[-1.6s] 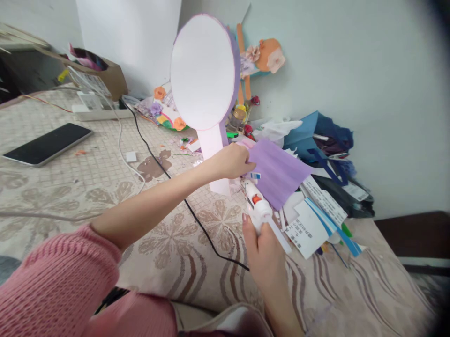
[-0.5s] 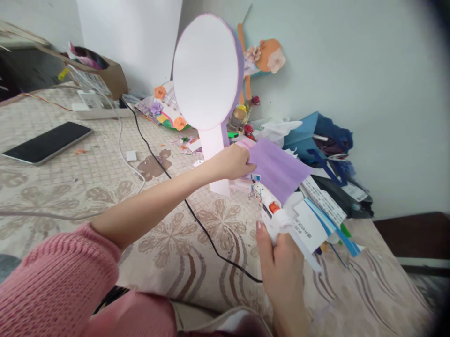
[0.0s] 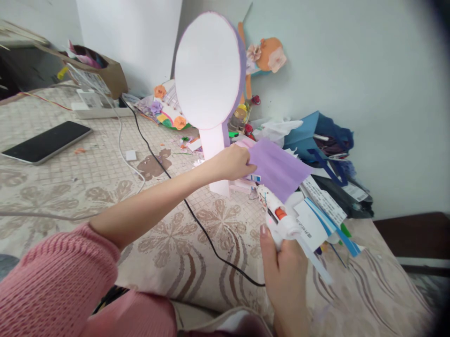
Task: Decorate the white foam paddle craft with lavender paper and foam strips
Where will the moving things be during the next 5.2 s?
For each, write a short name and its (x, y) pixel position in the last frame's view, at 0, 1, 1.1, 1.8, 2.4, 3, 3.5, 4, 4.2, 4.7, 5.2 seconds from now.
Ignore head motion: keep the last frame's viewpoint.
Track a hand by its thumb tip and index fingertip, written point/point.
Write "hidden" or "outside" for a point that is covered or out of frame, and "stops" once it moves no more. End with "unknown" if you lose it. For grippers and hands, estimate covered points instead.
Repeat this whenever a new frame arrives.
white foam paddle craft with lavender paper edge: (211, 92) (215, 93) (216, 95) (220, 102) (214, 102) (216, 100) (216, 99) stops
white hot glue gun: (281, 220) (283, 227) (284, 228) (211, 211) (185, 173) (167, 146) stops
left hand: (254, 165)/(243, 172) (253, 168)/(241, 176) (252, 169)/(241, 176) (248, 167)/(235, 170) (249, 163)/(233, 167) (247, 164)/(229, 166) (241, 168)/(232, 173) (245, 155)/(238, 163) (246, 150)/(245, 154) (245, 144)/(243, 137) (244, 143)/(236, 158)
right hand: (262, 230)/(263, 227) (264, 238)/(262, 248) (266, 239)/(262, 241) (207, 222)/(202, 214) unknown

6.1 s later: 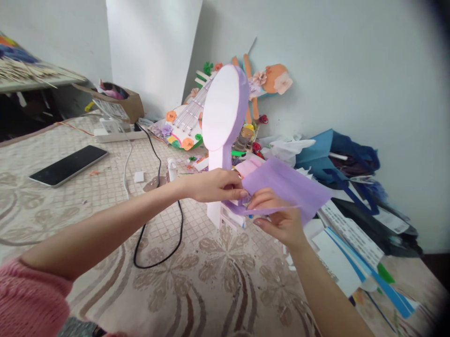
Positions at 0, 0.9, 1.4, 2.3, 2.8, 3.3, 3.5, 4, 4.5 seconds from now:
white foam paddle craft with lavender paper edge: (224, 126) (230, 126) (233, 126) (229, 126) (239, 134) (255, 159) (251, 152) (246, 146) (244, 141)
left hand: (248, 196)/(241, 200) (250, 200)/(239, 206) (249, 202)/(239, 207) (245, 205)/(243, 206) (220, 200)/(230, 199) (224, 227)/(225, 198) (220, 231)/(221, 192) (211, 198)/(217, 174) (231, 182)/(226, 166)
right hand: (253, 221)/(252, 214) (242, 224)/(246, 215) (241, 225)/(241, 219) (242, 233)/(241, 221) (243, 230)/(244, 220) (243, 228)/(244, 217) (242, 227)/(243, 216) (241, 225)/(241, 209) (237, 240)/(241, 213)

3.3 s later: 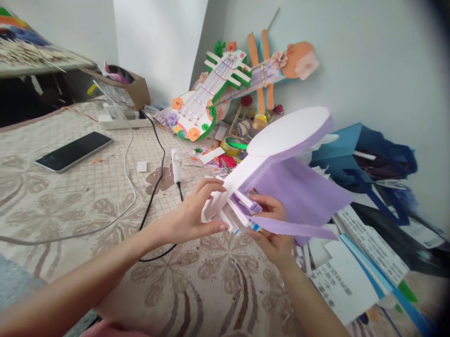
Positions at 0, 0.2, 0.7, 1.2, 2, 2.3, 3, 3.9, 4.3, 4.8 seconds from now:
white foam paddle craft with lavender paper edge: (269, 154) (265, 145) (259, 137) (257, 131) (234, 123) (232, 123) (236, 121) (241, 120) (244, 121) (247, 122)
white foam strip with blue print: hidden hidden hidden hidden (229, 204) (232, 198) (227, 211) (227, 212) (225, 214) (223, 219)
left hand: (227, 227)/(230, 195) (223, 231)/(226, 188) (215, 195)/(223, 168) (238, 179)/(234, 159) (220, 176)/(222, 157) (218, 175)/(220, 156) (221, 179)/(225, 157) (222, 182)/(227, 162) stops
right hand: (249, 231)/(251, 218) (248, 230)/(250, 218) (247, 227)/(249, 210) (241, 245)/(249, 215) (235, 208)/(233, 206) (238, 205)/(237, 207) (238, 212)/(234, 215) (240, 213)/(233, 215) (235, 214)/(229, 217) (233, 221)/(227, 224)

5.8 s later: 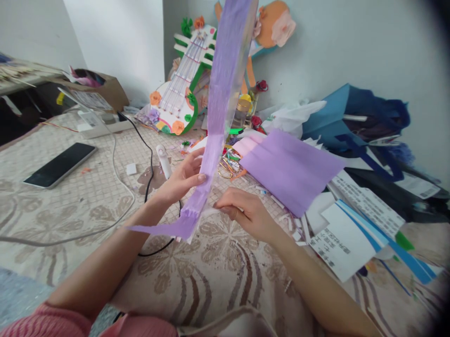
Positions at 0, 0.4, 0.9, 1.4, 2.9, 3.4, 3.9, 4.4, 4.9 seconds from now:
white foam strip with blue print: (210, 211) (210, 213) (211, 209) (211, 211) (205, 223) (210, 213) (213, 206) (214, 205) (217, 214)
right hand: (222, 209)/(215, 214) (220, 212)/(215, 216) (220, 209)/(217, 212) (219, 213)/(216, 215) (217, 225)/(214, 227) (220, 213)/(217, 216) (222, 206)/(220, 210) (223, 205)/(220, 208) (226, 210)/(224, 214)

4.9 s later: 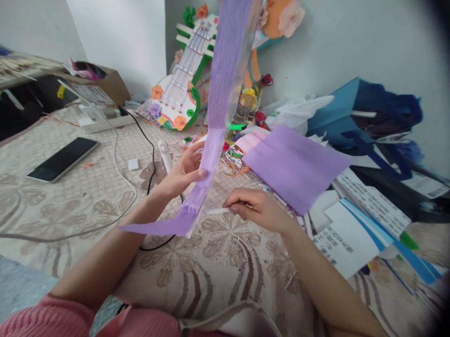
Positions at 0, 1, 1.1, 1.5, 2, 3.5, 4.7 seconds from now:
white foam paddle craft with lavender paper edge: (221, 101) (210, 95) (211, 94) (220, 85) (211, 69) (193, 61) (209, 57)
white foam strip with blue print: (219, 211) (241, 183) (243, 187) (255, 175) (305, 193) (247, 189) (238, 186)
left hand: (208, 174)/(211, 145) (203, 170)/(204, 142) (203, 170)/(204, 142) (209, 171)/(205, 140) (225, 159)/(196, 133) (229, 155)/(188, 128) (236, 163)/(191, 126)
right hand: (229, 206)/(227, 210) (250, 188)/(248, 182) (250, 189)/(249, 184) (261, 174)/(265, 174) (301, 201)/(309, 197) (255, 204)/(251, 191) (240, 200)/(232, 188)

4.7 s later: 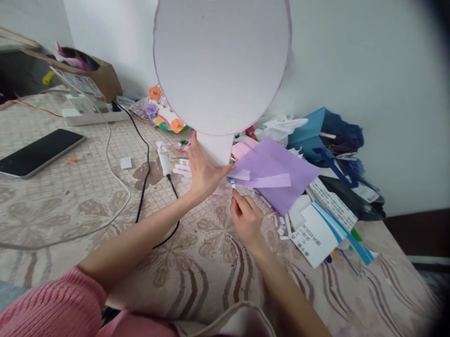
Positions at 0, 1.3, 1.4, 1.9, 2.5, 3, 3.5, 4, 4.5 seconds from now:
white foam paddle craft with lavender paper edge: (220, 77) (219, 76) (219, 77) (230, 81) (221, 80) (228, 82) (231, 83) (224, 80) (230, 83)
left hand: (233, 167)/(197, 131) (232, 167)/(197, 131) (231, 167)/(197, 131) (230, 168)/(202, 132) (223, 160)/(203, 131) stops
right hand: (236, 200)/(228, 190) (233, 191)/(228, 183) (232, 191)/(227, 184) (231, 189)/(225, 184) (237, 188)/(232, 181) (233, 187)/(227, 182) (231, 187)/(225, 183) (242, 188)/(236, 180) (239, 187)/(233, 181)

